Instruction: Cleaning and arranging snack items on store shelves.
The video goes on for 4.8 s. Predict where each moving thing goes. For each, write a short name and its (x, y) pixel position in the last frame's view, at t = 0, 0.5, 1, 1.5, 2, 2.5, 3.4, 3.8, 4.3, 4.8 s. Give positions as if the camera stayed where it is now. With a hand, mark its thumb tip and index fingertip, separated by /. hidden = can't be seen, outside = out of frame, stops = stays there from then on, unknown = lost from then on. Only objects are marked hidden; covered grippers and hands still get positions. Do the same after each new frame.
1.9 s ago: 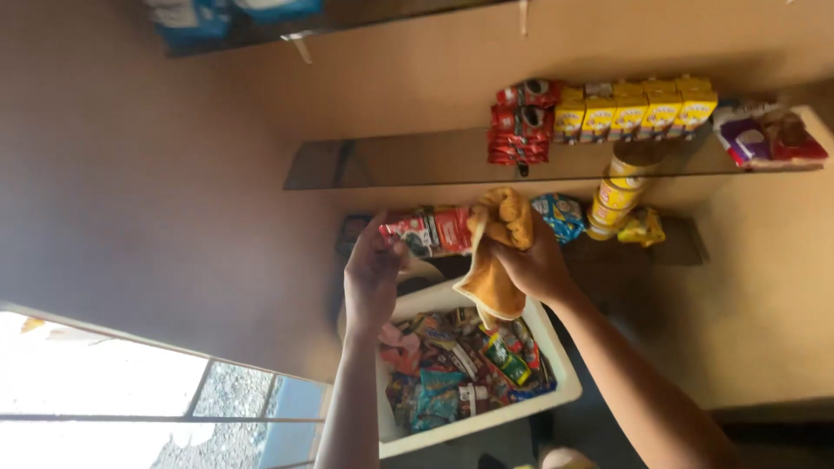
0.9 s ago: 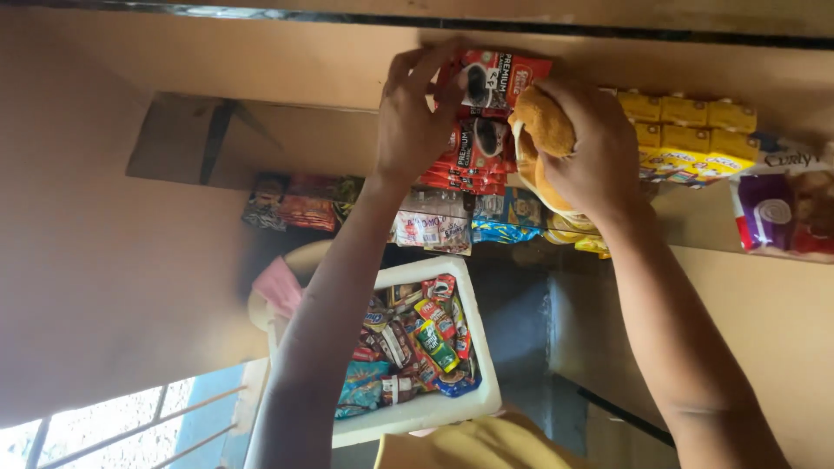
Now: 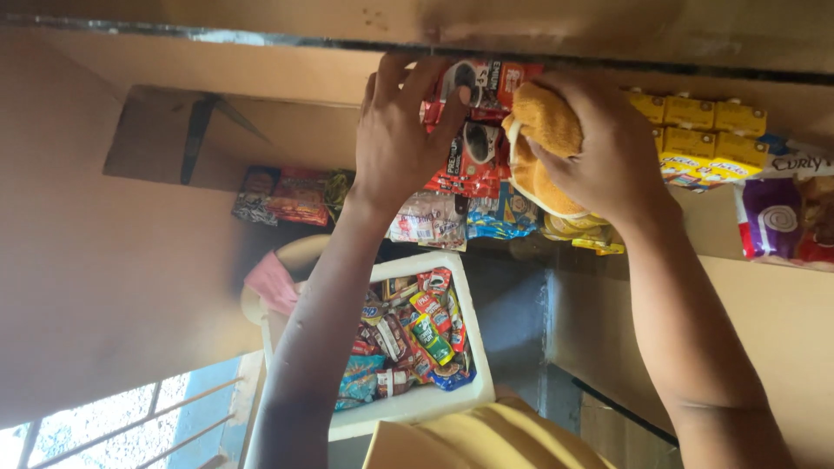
orange cleaning cloth: (543, 146) (581, 243) (446, 344) (443, 319) (457, 290) (442, 328) (395, 410) (386, 423) outside outside
red coffee packet: (482, 83) (556, 211) stops
red coffee packet: (434, 280) (434, 280) (434, 280) (434, 280) (439, 272) (399, 321) (365, 378) (378, 361) (282, 379) outside
left hand: (462, 93)/(449, 59) (392, 219)/(383, 202) (387, 369)/(386, 356) (418, 314)/(416, 308) (446, 283)/(433, 269) (418, 323)/(409, 313) (359, 363)/(384, 348) (397, 383)/(373, 347) (203, 399)/(293, 334) outside/(103, 441)
right hand: (530, 137)/(543, 84) (576, 240)/(596, 204) (439, 340)/(441, 323) (435, 315)/(450, 302) (450, 284)/(453, 278) (449, 316)/(453, 302) (397, 414)/(408, 376) (385, 437)/(383, 409) outside outside

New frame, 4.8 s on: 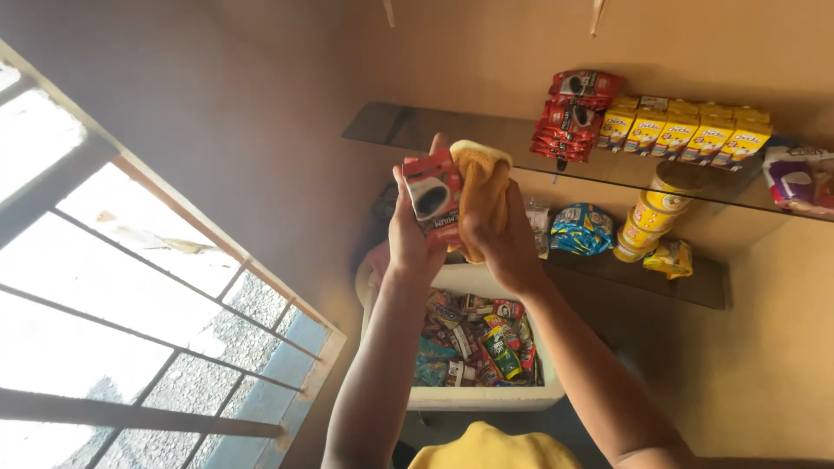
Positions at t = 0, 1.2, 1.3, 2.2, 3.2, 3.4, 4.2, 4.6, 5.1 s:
orange cleaning cloth: (481, 193) (438, 215) (446, 198) (450, 205) (510, 189) (435, 189) (474, 191) (435, 193) (466, 200)
red coffee packet: (433, 195) (425, 155) (432, 152) (434, 146) (468, 171) (441, 117) (406, 160) (388, 121) (430, 136)
left hand: (397, 171)/(446, 144) (393, 171)/(435, 142) (408, 183)/(450, 159) (404, 163)/(435, 146) (451, 195)/(472, 195) (436, 165)/(457, 145) (387, 126)/(392, 123) (325, 97)/(348, 110) (374, 120)/(395, 130)
right hand: (469, 214)/(483, 183) (447, 229)/(441, 206) (458, 207)/(454, 184) (457, 219)/(451, 195) (500, 148)/(503, 111) (448, 218)/(443, 190) (461, 120)/(462, 91) (420, 134)/(431, 119) (480, 131)/(487, 133)

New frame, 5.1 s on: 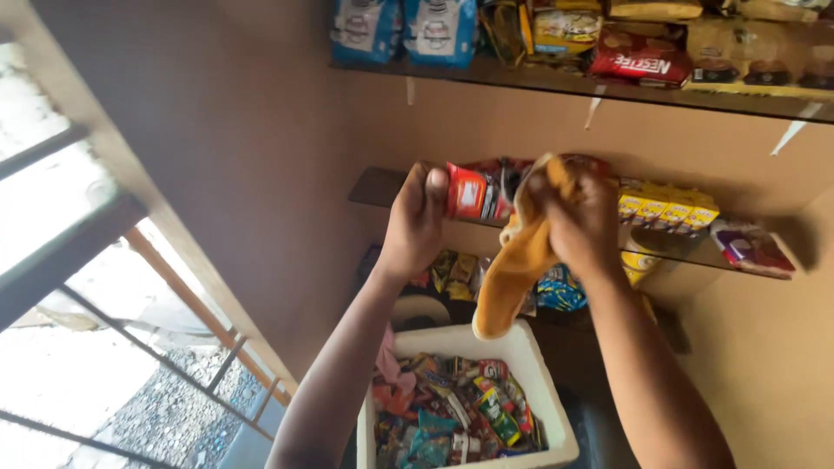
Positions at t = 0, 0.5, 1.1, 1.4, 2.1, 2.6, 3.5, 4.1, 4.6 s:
orange cleaning cloth: (519, 245) (546, 297) (577, 293) (590, 291) (587, 277) (582, 275) (488, 432) (469, 392) (485, 443)
red coffee packet: (485, 190) (550, 200) (581, 182) (595, 176) (599, 173) (593, 173) hidden hidden hidden
red coffee packet: (493, 370) (493, 370) (493, 370) (493, 370) (493, 370) (493, 370) (493, 370) (493, 370) (459, 381)
left hand: (438, 176)/(448, 185) (478, 253)/(476, 257) (538, 270)/(520, 242) (556, 263)/(541, 237) (530, 240)/(531, 225) (536, 249)/(537, 235) (444, 427)/(445, 418) (459, 412)/(457, 402) (467, 388)/(455, 384)
right hand: (534, 188)/(535, 189) (538, 263)/(543, 245) (569, 273)/(577, 257) (593, 268)/(599, 257) (578, 271)/(585, 251) (574, 269)/(583, 253) (478, 403)/(484, 404) (469, 390)/(472, 365) (472, 402)/(469, 387)

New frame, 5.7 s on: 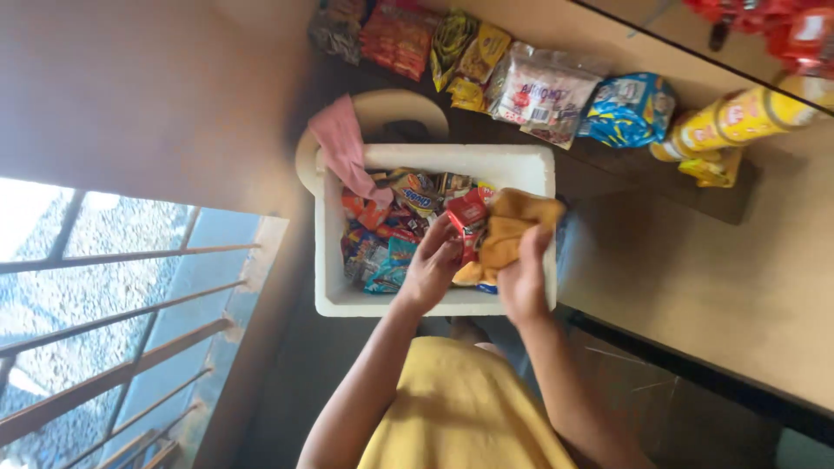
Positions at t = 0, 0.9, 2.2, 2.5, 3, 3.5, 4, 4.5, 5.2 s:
orange cleaning cloth: (515, 228) hidden hidden hidden hidden hidden hidden hidden (714, 419)
red coffee packet: (467, 219) (584, 140) hidden hidden hidden hidden hidden hidden hidden
left hand: (455, 240)/(460, 211) (482, 108)/(556, 71) unknown

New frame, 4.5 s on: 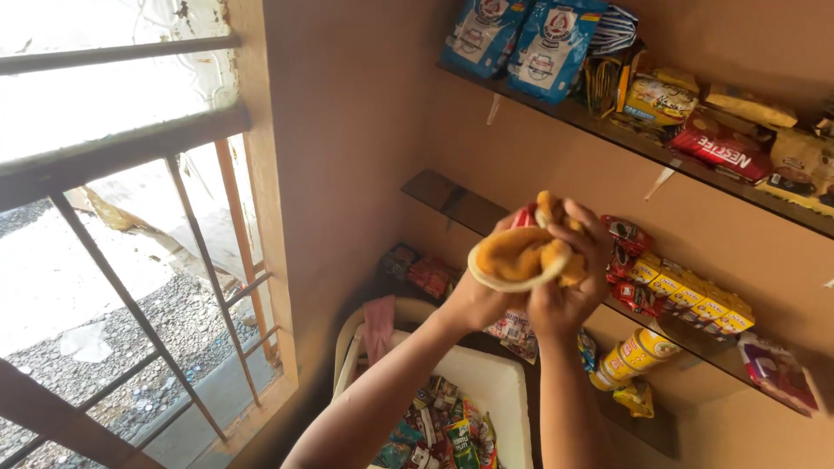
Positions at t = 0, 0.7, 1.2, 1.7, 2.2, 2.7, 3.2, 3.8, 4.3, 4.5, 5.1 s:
orange cleaning cloth: (524, 254) (507, 296) (580, 290) (682, 247) (618, 319) (627, 371) (631, 338) (633, 375) (632, 363) (635, 368) (622, 391)
red coffee packet: (524, 219) (507, 228) (568, 229) (659, 195) (588, 272) (621, 322) (621, 301) (627, 320) (637, 327) (641, 335) (638, 341)
left hand: (521, 251)/(527, 215) (476, 222)/(503, 213) (569, 208)/(572, 198) (647, 179)/(639, 180) (554, 256)/(555, 245) (605, 329)/(607, 311) (601, 314)/(605, 296) (597, 321)/(594, 286) (611, 351)/(621, 328) (592, 341)/(610, 327) (583, 370)/(600, 353)
right hand: (559, 251)/(572, 224) (521, 295)/(523, 283) (579, 276)/(582, 275) (685, 220)/(691, 222) (612, 308)/(632, 282) (628, 351)/(634, 340) (627, 328)/(636, 317) (631, 363)/(641, 355) (637, 371)/(640, 341) (641, 377)/(649, 350) (624, 392)/(638, 364)

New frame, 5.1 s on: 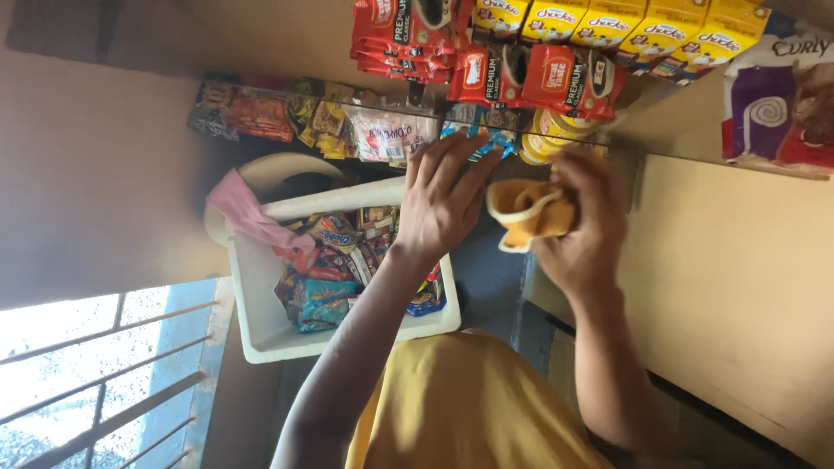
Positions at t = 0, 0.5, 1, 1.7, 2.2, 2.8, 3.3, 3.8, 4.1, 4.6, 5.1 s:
orange cleaning cloth: (532, 214) (429, 285) (405, 266) (371, 262) (349, 239) (345, 235) (354, 252) (355, 261) (231, 314) outside hidden
small orange box: hidden (307, 237) (307, 237) (307, 237) (318, 236) (329, 235) (314, 252) (292, 277) (215, 274) outside hidden
left hand: (477, 181)/(495, 149) (406, 289)/(403, 270) (348, 285)/(347, 273) (328, 251)/(327, 243) (335, 242)/(324, 229) (345, 238)/(316, 224) (305, 258)/(319, 247) (293, 285)/(291, 268) (233, 301)/(215, 243) outside unknown
right hand: (543, 201)/(560, 153) (420, 278)/(427, 254) (394, 254)/(410, 233) (362, 245)/(368, 237) (335, 240)/(334, 226) (333, 228)/(330, 215) (359, 255)/(359, 231) (359, 267)/(360, 244) (241, 359)/(232, 292) outside unknown

